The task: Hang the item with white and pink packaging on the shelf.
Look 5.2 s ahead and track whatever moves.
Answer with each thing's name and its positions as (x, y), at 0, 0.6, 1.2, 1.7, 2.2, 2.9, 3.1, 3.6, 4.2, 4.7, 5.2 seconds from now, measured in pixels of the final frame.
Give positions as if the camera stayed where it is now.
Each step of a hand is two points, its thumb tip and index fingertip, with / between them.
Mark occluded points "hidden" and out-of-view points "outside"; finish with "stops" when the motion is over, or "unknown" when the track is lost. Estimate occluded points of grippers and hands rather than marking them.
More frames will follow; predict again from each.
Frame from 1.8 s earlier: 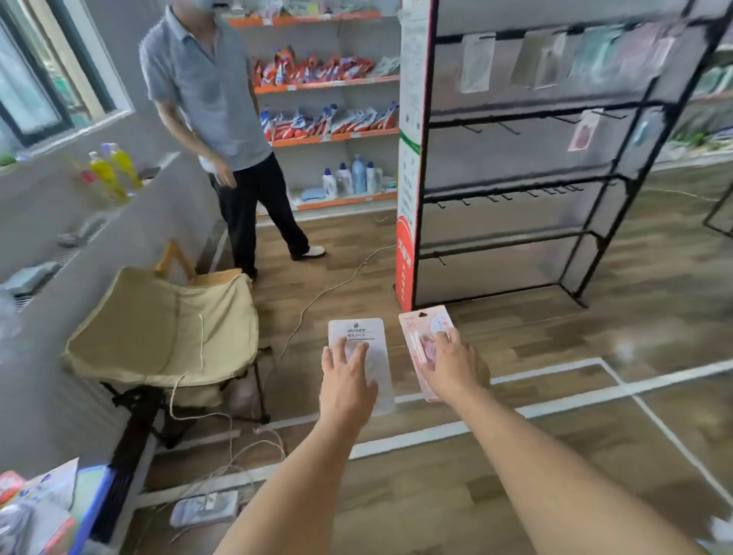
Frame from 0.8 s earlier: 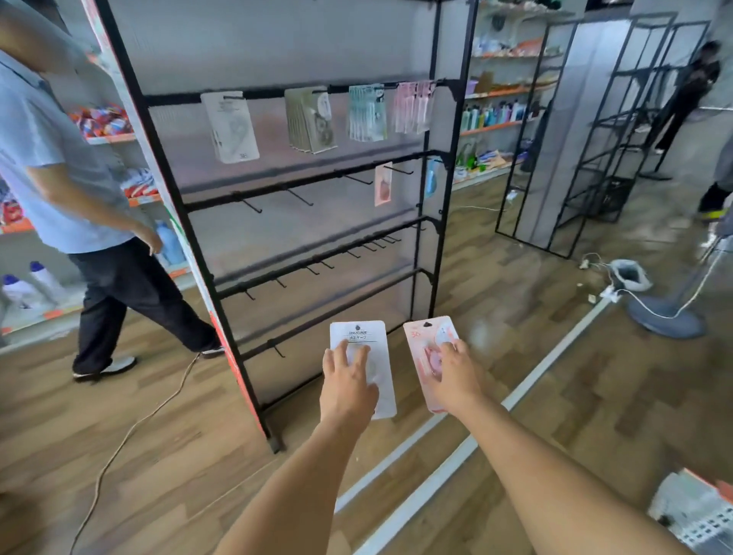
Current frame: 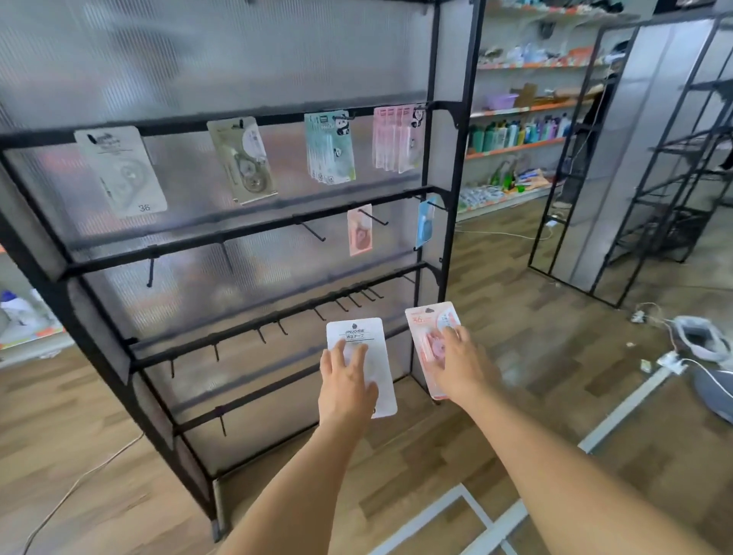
white correction tape pack: (363, 366) (372, 286) (366, 262) (361, 255) (367, 247) (244, 254) (198, 248) (124, 188) (112, 181) (117, 177) (122, 167)
pink correction tape pack: (438, 348) (421, 280) (395, 256) (388, 255) (376, 234) (370, 239) stops
left hand: (367, 376)/(362, 339) (376, 291)/(370, 267) (376, 267)/(364, 246) (372, 261)/(359, 241) (377, 254)/(365, 231) (256, 262)/(241, 232) (212, 257)/(195, 225) (153, 205)/(110, 165) (121, 184)/(93, 154) (138, 193)/(108, 159) (144, 190)/(112, 154)
right hand: (431, 353)/(443, 326) (413, 272)/(421, 253) (397, 253)/(397, 230) (389, 254)/(390, 230) (383, 240)/(382, 221) (250, 249)/(253, 221) (203, 241)/(205, 213) (133, 180)/(136, 149) (114, 166)/(124, 144) (128, 174)/(131, 150) (131, 171)/(134, 147)

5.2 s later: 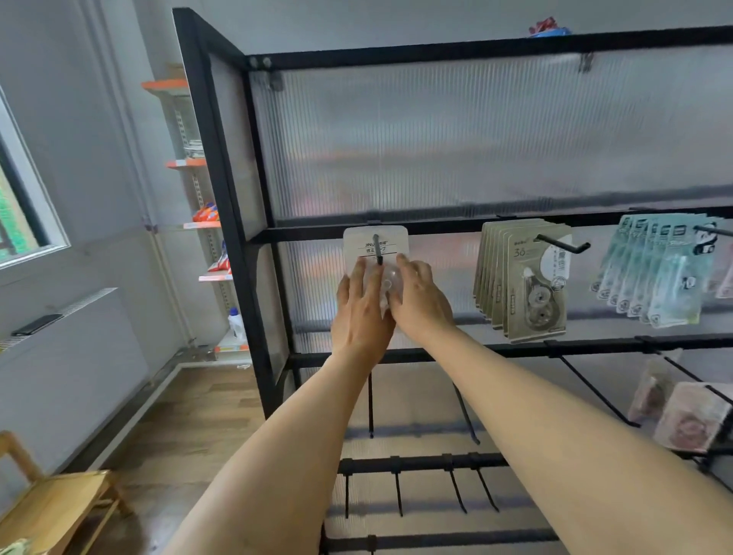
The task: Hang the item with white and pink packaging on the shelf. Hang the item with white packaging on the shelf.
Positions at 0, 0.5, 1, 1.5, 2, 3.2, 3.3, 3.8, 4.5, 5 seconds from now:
left hand: (396, 304)/(374, 258) (386, 351)/(366, 305) outside/(285, 554) unknown
right hand: (388, 281)/(398, 250) (395, 339)/(403, 289) outside/(350, 490) outside unknown

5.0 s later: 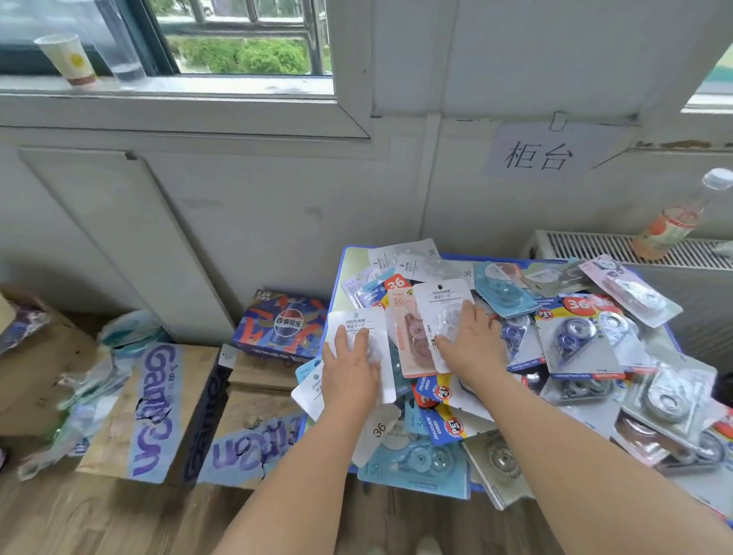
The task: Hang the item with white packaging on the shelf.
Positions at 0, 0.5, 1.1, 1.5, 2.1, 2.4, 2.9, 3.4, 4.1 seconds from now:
white correction tape pack: (361, 354) (422, 356) outside outside hidden hidden hidden hidden hidden
white correction tape pack: (447, 323) (550, 382) outside hidden hidden hidden hidden hidden hidden
left hand: (369, 357)/(362, 325) (436, 364)/(434, 328) outside outside unknown
right hand: (439, 332)/(469, 297) (533, 389)/(586, 357) outside unknown

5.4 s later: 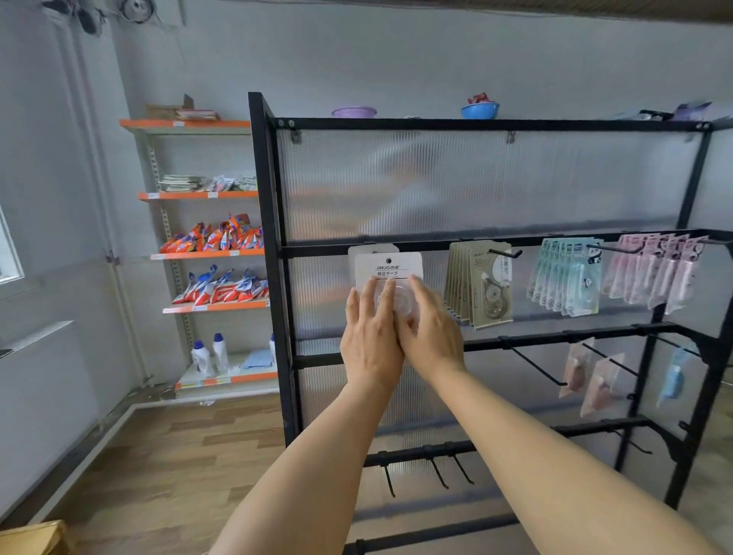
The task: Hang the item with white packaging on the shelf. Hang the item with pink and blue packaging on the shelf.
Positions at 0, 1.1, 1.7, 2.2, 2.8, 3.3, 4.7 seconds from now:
white correction tape pack: (389, 302) (373, 284) (377, 287) stops
left hand: (397, 319)/(386, 274) (382, 308)/(371, 269) (381, 323)/(365, 286) (339, 491)/(305, 453) outside unknown
right hand: (396, 305)/(411, 269) (381, 293)/(392, 269) (388, 308)/(401, 274) (370, 464)/(372, 410) outside unknown

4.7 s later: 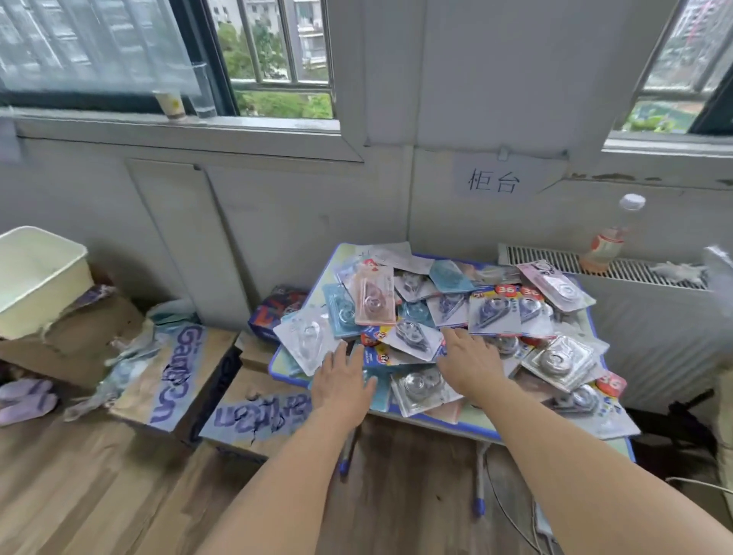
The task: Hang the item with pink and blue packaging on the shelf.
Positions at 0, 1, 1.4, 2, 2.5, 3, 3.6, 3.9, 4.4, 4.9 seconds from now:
pink correction tape pack: (374, 294) (376, 291) (369, 287) (359, 285) (388, 305) (519, 403) outside hidden hidden hidden
blue and white correction tape pack with red 36 label: (408, 338) (405, 329) (408, 329) (418, 312) (455, 326) (617, 516) hidden hidden hidden hidden
left hand: (373, 370)/(357, 337) (385, 304)/(383, 284) (378, 299)/(375, 281) (369, 301)/(367, 285) (394, 322)/(398, 300) (522, 435)/(541, 399) outside unknown
right hand: (436, 350)/(443, 325) (399, 332)/(408, 317) (400, 332)/(411, 313) (413, 314)/(431, 302) (450, 332)/(482, 322) (607, 498)/(706, 531) unknown

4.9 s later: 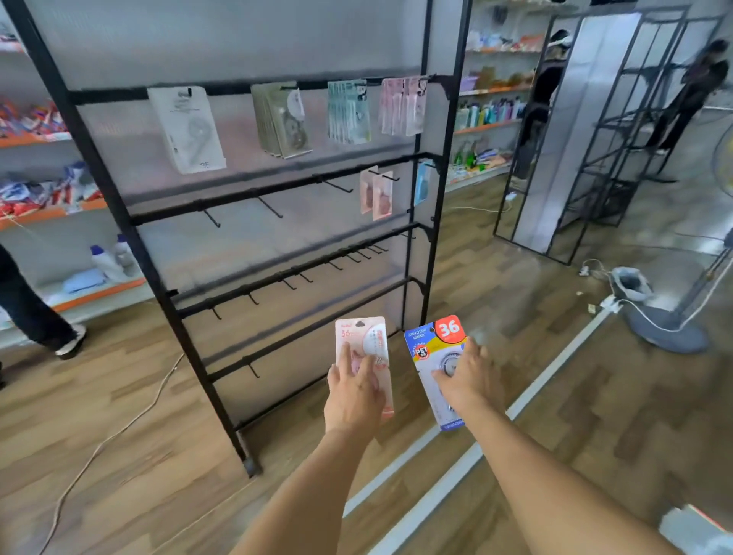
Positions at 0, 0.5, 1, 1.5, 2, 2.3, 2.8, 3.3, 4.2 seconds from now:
pink correction tape pack: (364, 366) (392, 274) (383, 233) (365, 221) (336, 215) (325, 215) (325, 208) (342, 197) (413, 192)
blue and white correction tape pack with red 36 label: (443, 371) (453, 288) (438, 245) (407, 221) (368, 212) (360, 212) (361, 212) (353, 193) (353, 193)
left hand: (373, 382)/(371, 350) (399, 288)/(397, 265) (389, 244)/(386, 222) (376, 231)/(366, 210) (351, 225)/(337, 205) (342, 227)/(327, 204) (339, 218)/(327, 199) (355, 208)/(344, 189) (429, 206)/(410, 186)
right hand: (436, 364)/(472, 334) (446, 283)/(473, 262) (433, 241)/(455, 223) (404, 217)/(414, 195) (364, 210)/(372, 184) (355, 210)/(365, 185) (356, 209)/(368, 185) (365, 197)/(372, 182) (417, 193)/(415, 178)

